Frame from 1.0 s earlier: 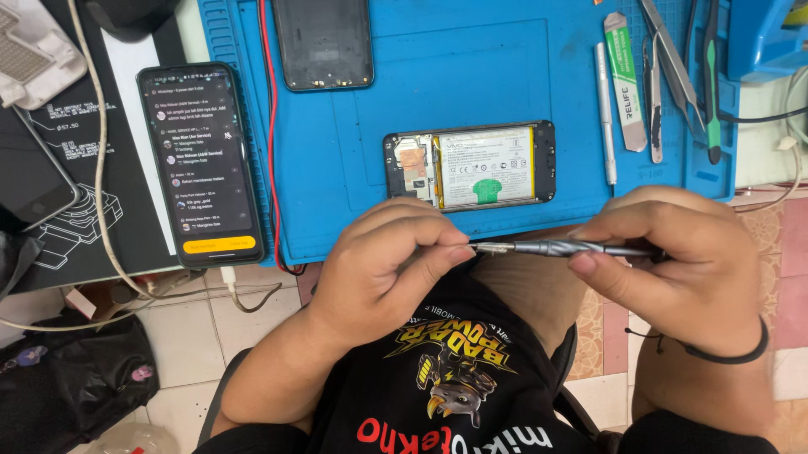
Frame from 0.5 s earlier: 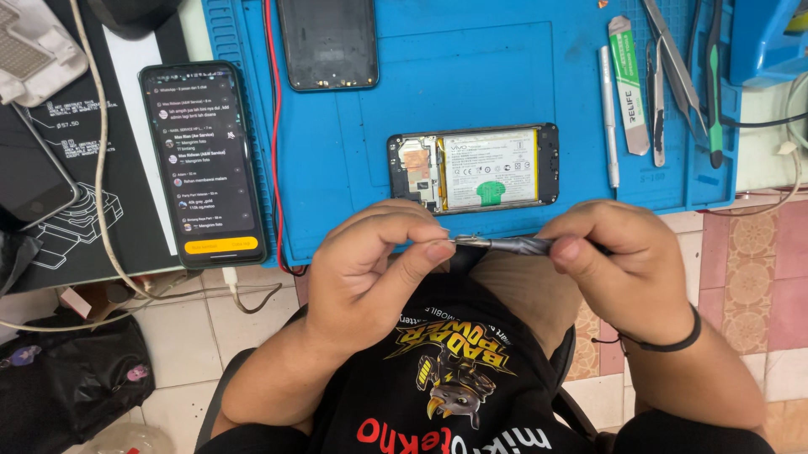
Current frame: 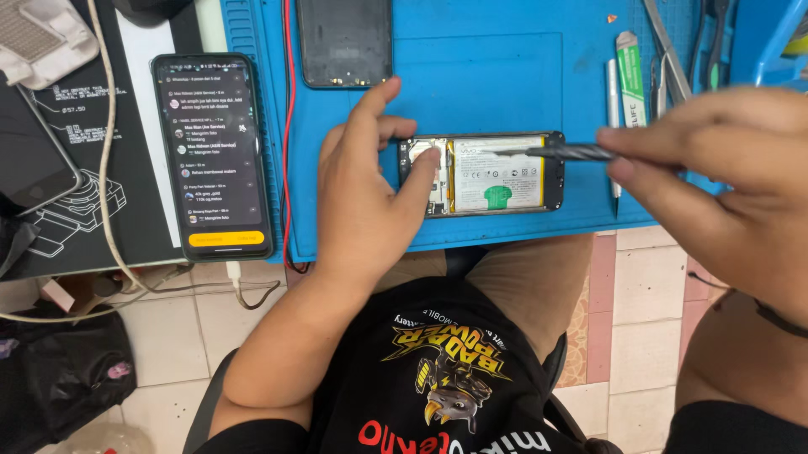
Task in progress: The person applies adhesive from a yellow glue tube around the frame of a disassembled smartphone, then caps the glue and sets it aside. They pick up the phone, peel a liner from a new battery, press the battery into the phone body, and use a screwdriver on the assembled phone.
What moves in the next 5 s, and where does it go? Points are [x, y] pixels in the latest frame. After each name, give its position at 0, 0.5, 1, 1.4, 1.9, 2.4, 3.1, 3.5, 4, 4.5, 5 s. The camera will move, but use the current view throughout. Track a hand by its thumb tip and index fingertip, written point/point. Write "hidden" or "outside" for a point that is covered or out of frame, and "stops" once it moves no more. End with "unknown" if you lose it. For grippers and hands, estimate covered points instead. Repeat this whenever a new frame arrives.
dark gray precision screwdriver: [593, 153] [510, 124] [478, 127] [472, 130] [466, 133] [462, 133] [471, 122] [568, 178] [574, 232] [532, 265] [590, 220]
left hand: [432, 158]/[390, 82] [442, 160]/[402, 85] [446, 170]/[415, 93] [469, 212]/[451, 162] [473, 216]/[450, 170] [473, 213]/[452, 168] [471, 207]/[448, 167] [472, 207]/[460, 182] [463, 240]/[467, 225] [449, 282]/[451, 264] [421, 237]/[388, 138]
right hand: [614, 166]/[611, 133] [536, 133]/[530, 113] [507, 136]/[511, 125] [505, 141]/[509, 116] [499, 147]/[506, 112] [497, 139]/[501, 109] [486, 143]/[518, 114] [554, 197]/[574, 159] [569, 247]/[588, 219] [527, 276]/[538, 256] [600, 239]/[607, 210]

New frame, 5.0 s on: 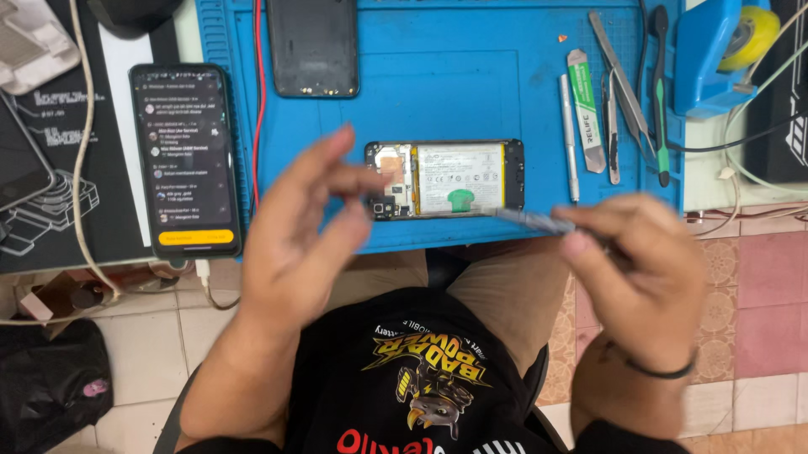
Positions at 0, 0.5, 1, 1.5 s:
dark gray precision screwdriver: [555, 226] [464, 178] [428, 184] hidden
left hand: [387, 238]/[356, 143] [418, 170]/[404, 97] [420, 172]/[407, 105] [407, 167]/[401, 114]
right hand: [566, 243]/[571, 215] [492, 191]/[475, 171] [469, 196]/[457, 188] [440, 177]/[444, 155]

